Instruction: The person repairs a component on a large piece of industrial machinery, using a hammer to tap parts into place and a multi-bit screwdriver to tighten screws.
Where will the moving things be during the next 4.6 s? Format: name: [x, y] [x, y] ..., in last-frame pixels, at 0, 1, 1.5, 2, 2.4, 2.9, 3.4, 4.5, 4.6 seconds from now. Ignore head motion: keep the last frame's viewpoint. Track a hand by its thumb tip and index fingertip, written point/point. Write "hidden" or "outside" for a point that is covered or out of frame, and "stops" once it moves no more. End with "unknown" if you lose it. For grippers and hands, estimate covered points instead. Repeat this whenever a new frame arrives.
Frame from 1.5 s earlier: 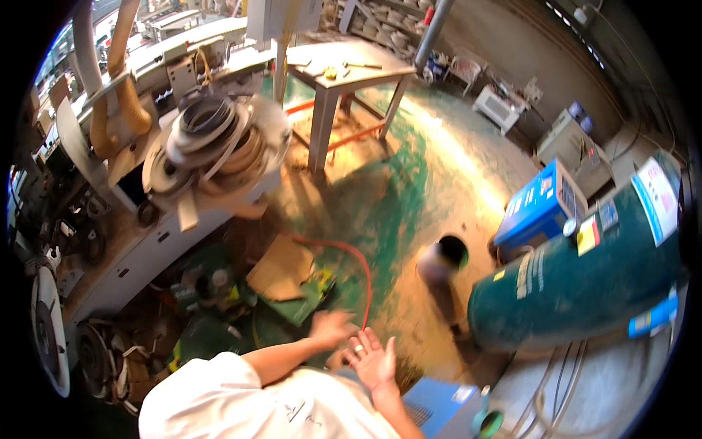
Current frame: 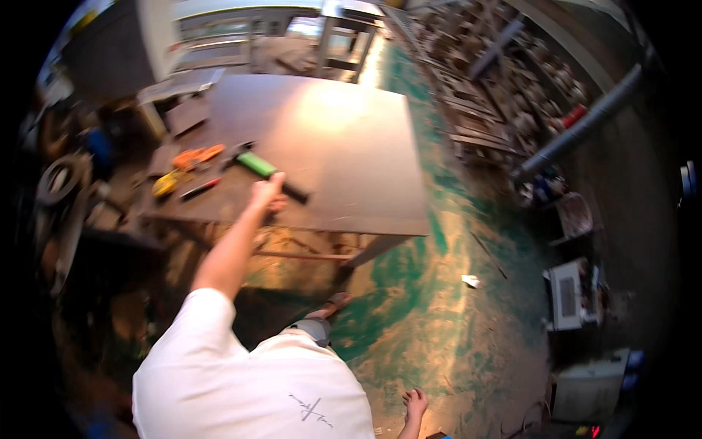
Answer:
green and black claw hammer: [261, 168] [364, 169] [517, 105] [506, 56] [497, 31] [469, 14] outside outside outside
left hand: [278, 172]/[274, 189] [368, 172]/[365, 175] [493, 145]/[485, 145] [453, 132]/[446, 135] [420, 99]/[415, 103] [412, 65]/[409, 68] [394, 38]/[392, 41] [393, 13]/[392, 15] [393, 13]/[392, 15]
right hand: [410, 389]/[411, 386] [502, 258]/[499, 257] [494, 151]/[481, 150] [486, 185]/[486, 187] [491, 108]/[487, 105] [470, 42]/[467, 40] [444, 28]/[445, 29] [434, 9]/[433, 9] [434, 9]/[434, 9]

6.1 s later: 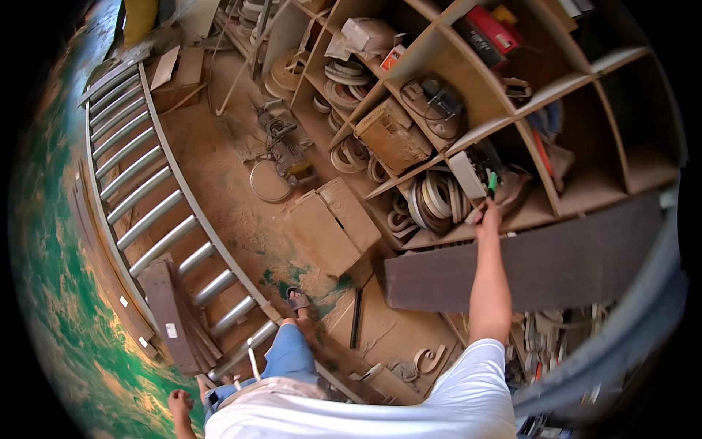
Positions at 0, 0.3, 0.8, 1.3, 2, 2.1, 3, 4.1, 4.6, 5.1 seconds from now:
left hand: [179, 391]/[180, 389] [212, 414]/[211, 416] outside outside outside outside unknown
right hand: [487, 197]/[483, 203] [480, 141]/[477, 139] [228, 336]/[224, 330] [100, 401]/[98, 394] outside/[144, 434] outside unknown

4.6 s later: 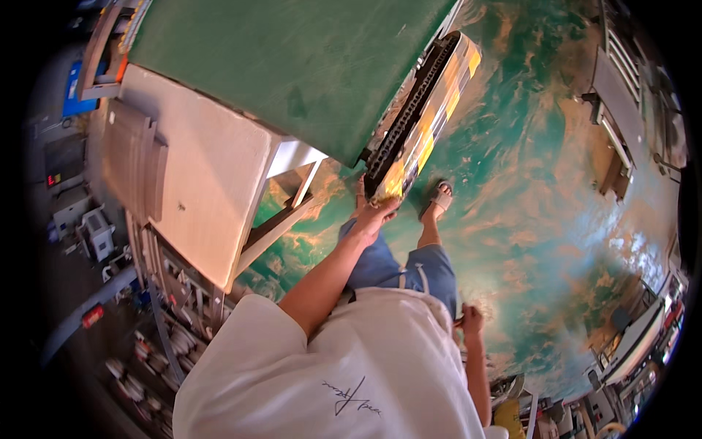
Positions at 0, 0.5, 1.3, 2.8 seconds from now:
metal hex key: [462, 304] [510, 273] [477, 187] hidden
yellow and black striped chain guard: [429, 116] [430, 112] [418, 102] [410, 110]
left hand: [395, 201]/[392, 196] [390, 173]/[381, 172] [372, 168]/[375, 176] [185, 209]/[180, 223]
right hand: [464, 302]/[460, 312] [502, 267]/[497, 277] [477, 196]/[471, 199] [435, 137]/[426, 138]

